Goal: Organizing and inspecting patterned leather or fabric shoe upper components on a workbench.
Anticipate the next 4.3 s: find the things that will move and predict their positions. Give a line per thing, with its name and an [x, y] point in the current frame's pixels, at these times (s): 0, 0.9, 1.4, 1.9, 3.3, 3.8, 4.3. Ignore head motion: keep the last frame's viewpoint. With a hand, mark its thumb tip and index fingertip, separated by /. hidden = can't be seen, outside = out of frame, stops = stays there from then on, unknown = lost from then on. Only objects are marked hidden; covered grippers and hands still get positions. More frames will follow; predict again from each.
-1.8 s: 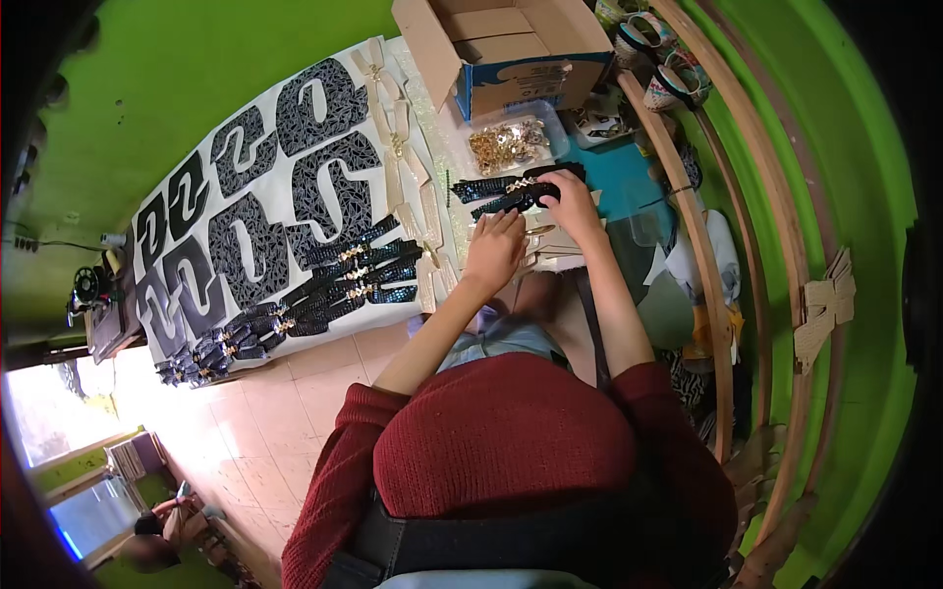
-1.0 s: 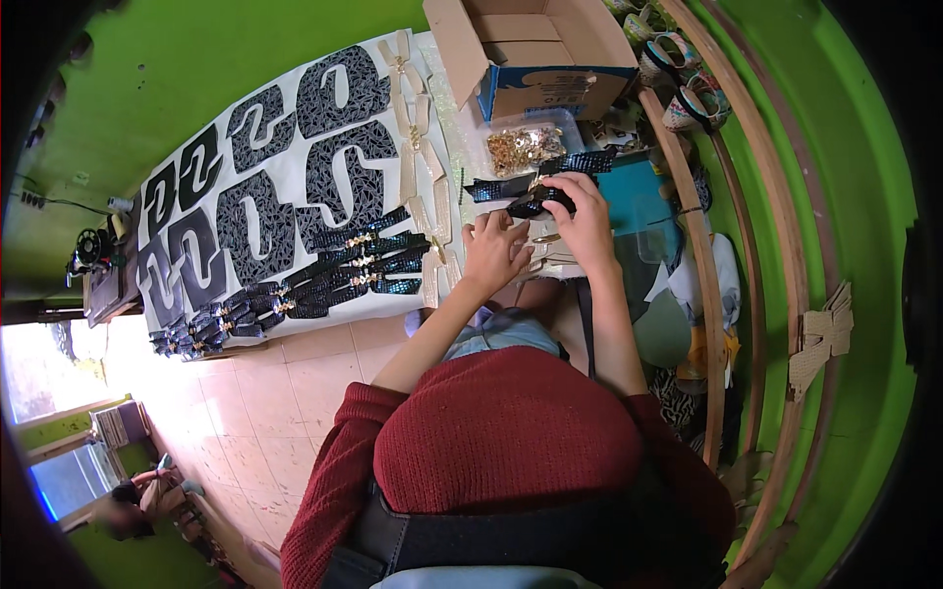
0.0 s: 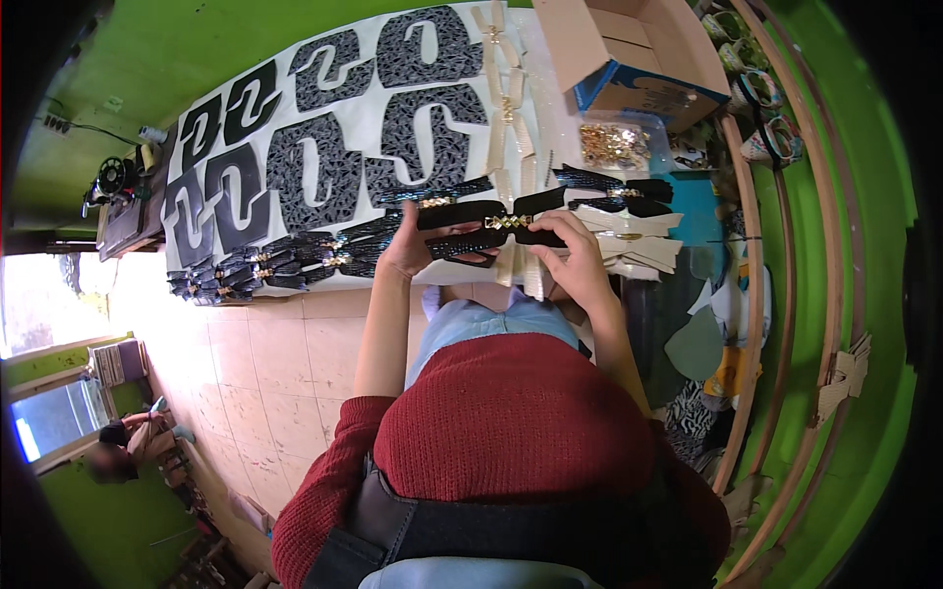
black sequined strap with gold ornament: [505, 222] [386, 204] [382, 211] [376, 215] [393, 208] stops
left hand: [399, 196]/[477, 217] [362, 218]/[360, 211] [358, 225]/[349, 219] [352, 230]/[353, 215] [389, 225]/[394, 205] [386, 222]/[389, 200] [381, 222]/[370, 196]
right hand: [536, 249]/[537, 228] [414, 221]/[402, 196] [412, 227]/[400, 205] [402, 230]/[396, 211] [402, 213]/[405, 203] [408, 209]/[405, 197] [415, 217]/[424, 189]

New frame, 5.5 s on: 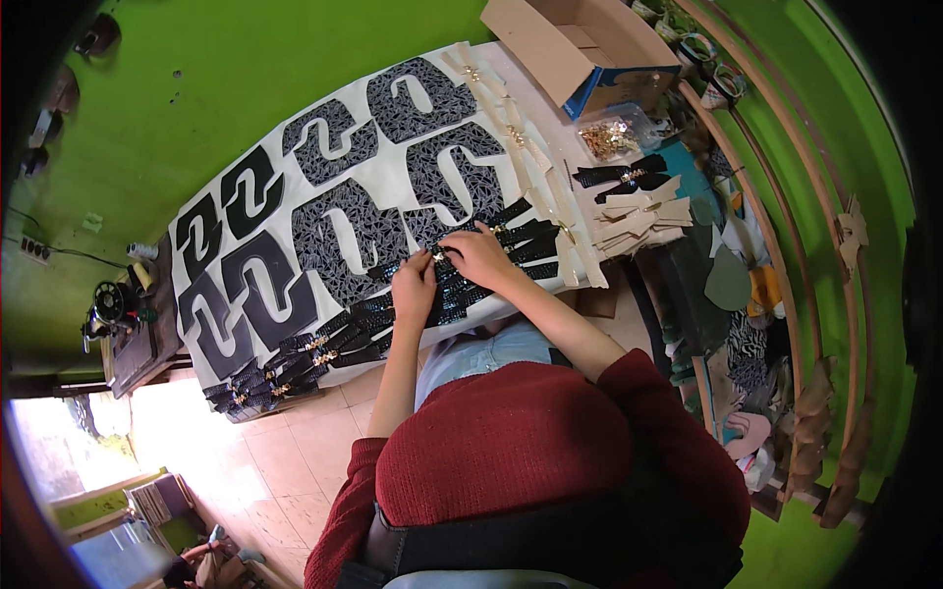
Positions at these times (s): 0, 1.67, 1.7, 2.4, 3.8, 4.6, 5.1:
black sequined strap with gold ornament: [628, 174] [623, 171] [624, 171] [637, 169] [441, 271] [358, 313] [358, 308]
left hand: [430, 265]/[428, 251] [635, 232]/[634, 200] [636, 232]/[635, 200] [631, 223]/[628, 198] [396, 352]/[415, 282] [355, 336]/[358, 313] [354, 328]/[358, 308]
right hand: [452, 254]/[443, 244] [640, 184]/[639, 163] [641, 183]/[640, 162] [664, 172]/[663, 158] [470, 278]/[457, 251] [367, 324]/[347, 307] [365, 322]/[351, 306]

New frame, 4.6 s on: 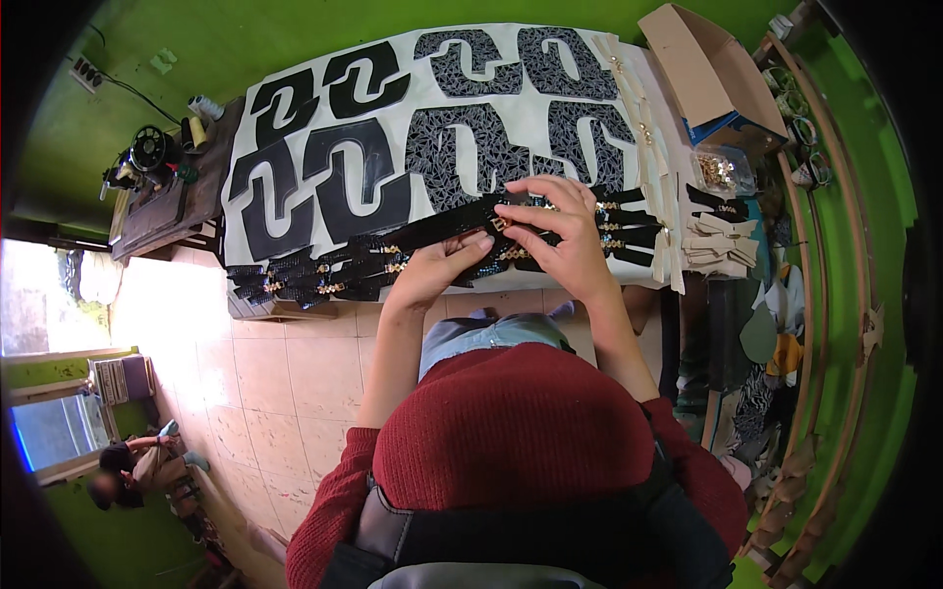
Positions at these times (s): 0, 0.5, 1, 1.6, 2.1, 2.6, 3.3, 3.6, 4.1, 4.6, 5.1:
black sequined strap with gold ornament: [500, 222] [504, 216] [509, 219] [506, 235] [496, 224] [497, 226] [507, 207] [511, 217] [515, 221] [513, 225] [495, 271]
left hand: [489, 244]/[491, 223] [497, 234]/[496, 218] [505, 228]/[502, 221] [500, 244]/[503, 243] [481, 229]/[472, 221] [478, 227]/[471, 222] [483, 219]/[481, 216] [498, 229]/[490, 218] [503, 224]/[493, 216] [499, 225]/[492, 217] [479, 281]/[473, 264]
right hand: [514, 235]/[504, 209] [514, 232]/[508, 210] [516, 230]/[513, 209] [511, 243]/[519, 235] [515, 226]/[511, 189] [516, 231]/[521, 209] [522, 215]/[514, 225] [533, 212]/[527, 213] [528, 215]/[534, 211] [529, 220]/[535, 223] [541, 266]/[536, 263]

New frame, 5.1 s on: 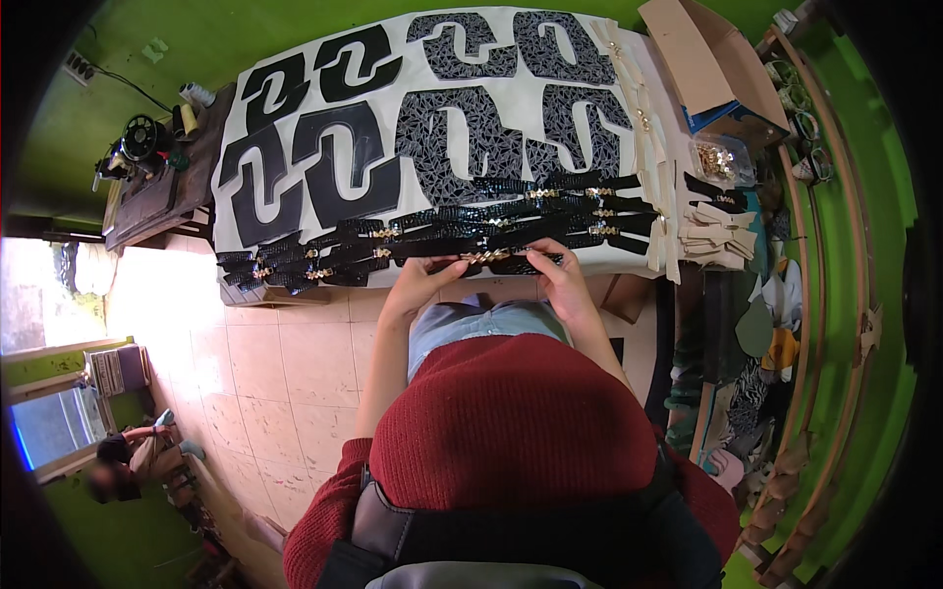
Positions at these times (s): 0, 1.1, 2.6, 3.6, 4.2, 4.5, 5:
black sequined strap with gold ornament: [485, 256] [481, 189] [490, 194] stops
left hand: [469, 266]/[463, 250] [432, 203]/[424, 194] [478, 215]/[478, 189] [487, 220]/[489, 194] [466, 207]/[465, 180] [466, 213]/[465, 188] [478, 214]/[473, 189]
right hand: [532, 252]/[528, 249] [519, 198]/[523, 195] [503, 209]/[502, 190] [505, 215]/[496, 192] [510, 202]/[503, 186] [508, 202]/[504, 186] [506, 204]/[508, 192]

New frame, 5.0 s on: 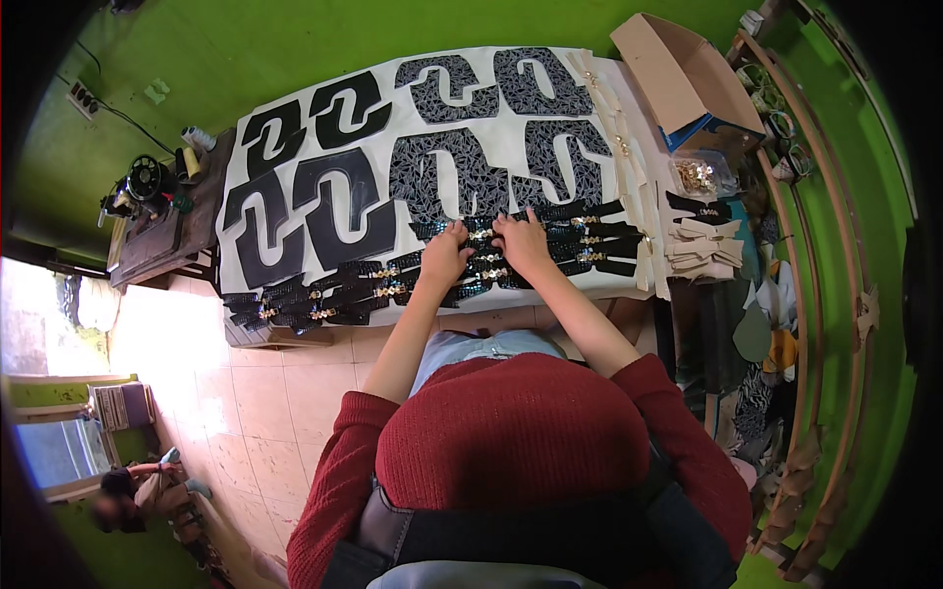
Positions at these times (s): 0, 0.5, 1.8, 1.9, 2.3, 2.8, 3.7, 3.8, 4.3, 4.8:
right hand: [497, 241]/[497, 230] [504, 252]/[487, 226] [493, 257]/[489, 215] [492, 260]/[485, 218] [494, 255]/[489, 211] [500, 262]/[494, 219] [491, 255]/[482, 215] [490, 258]/[481, 219] [477, 255]/[472, 220] [497, 242]/[491, 210]

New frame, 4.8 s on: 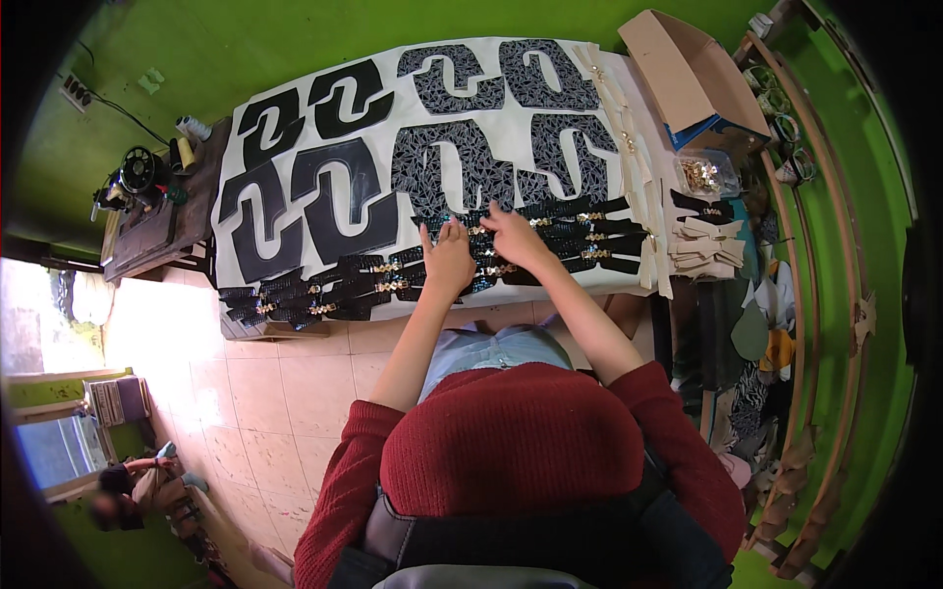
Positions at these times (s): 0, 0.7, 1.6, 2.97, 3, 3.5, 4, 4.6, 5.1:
black sequined strap with gold ornament: [709, 209] [709, 209] [694, 212] [726, 212] [723, 214] [660, 238] [504, 242] [409, 241] [412, 241]
left hand: [458, 253]/[459, 224] [564, 225]/[564, 205] [691, 254]/[692, 234] [669, 185]/[685, 209] [670, 181]/[690, 212] [635, 236]/[633, 231] [468, 265]/[465, 252] [374, 263]/[366, 254] [378, 266]/[373, 257]
right hand: [499, 235]/[494, 202] [635, 237]/[632, 220] [700, 225]/[697, 202] [726, 222]/[724, 203] [721, 224]/[719, 205] [657, 241]/[661, 226] [541, 230]/[535, 224] [440, 224]/[447, 217] [444, 226]/[450, 216]

